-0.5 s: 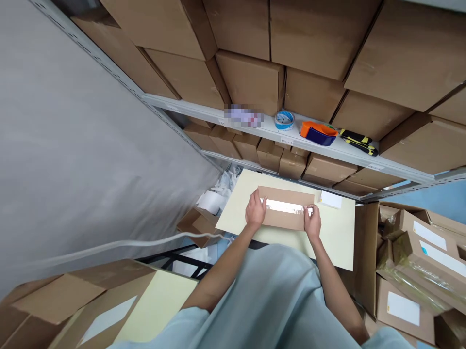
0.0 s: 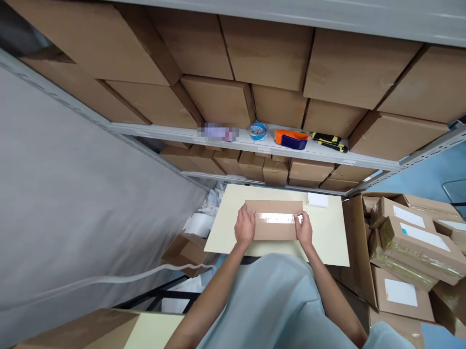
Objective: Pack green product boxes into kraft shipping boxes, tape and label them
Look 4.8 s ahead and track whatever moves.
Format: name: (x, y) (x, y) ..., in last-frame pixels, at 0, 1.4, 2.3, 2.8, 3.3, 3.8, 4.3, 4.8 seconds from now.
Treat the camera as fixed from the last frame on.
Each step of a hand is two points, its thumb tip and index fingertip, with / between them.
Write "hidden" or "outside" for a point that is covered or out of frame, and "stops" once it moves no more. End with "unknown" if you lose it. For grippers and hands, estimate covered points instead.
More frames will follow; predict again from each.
orange tape dispenser with tape roll: (291, 140) (291, 210) (292, 233) (282, 237) (272, 230) (262, 232) (254, 231) (249, 236)
left hand: (252, 211)/(245, 204) (265, 222)/(266, 206) (262, 252)/(266, 243) (255, 257)/(261, 242) (236, 246)/(247, 232) (219, 247)/(216, 232) (213, 243)/(221, 230) (206, 239)/(210, 225)
right hand: (296, 215)/(296, 216) (293, 217)/(289, 209) (290, 245)/(291, 234) (282, 250)/(284, 238) (272, 245)/(276, 231) (253, 246)/(258, 235) (252, 247)/(255, 232) (250, 251)/(251, 239)

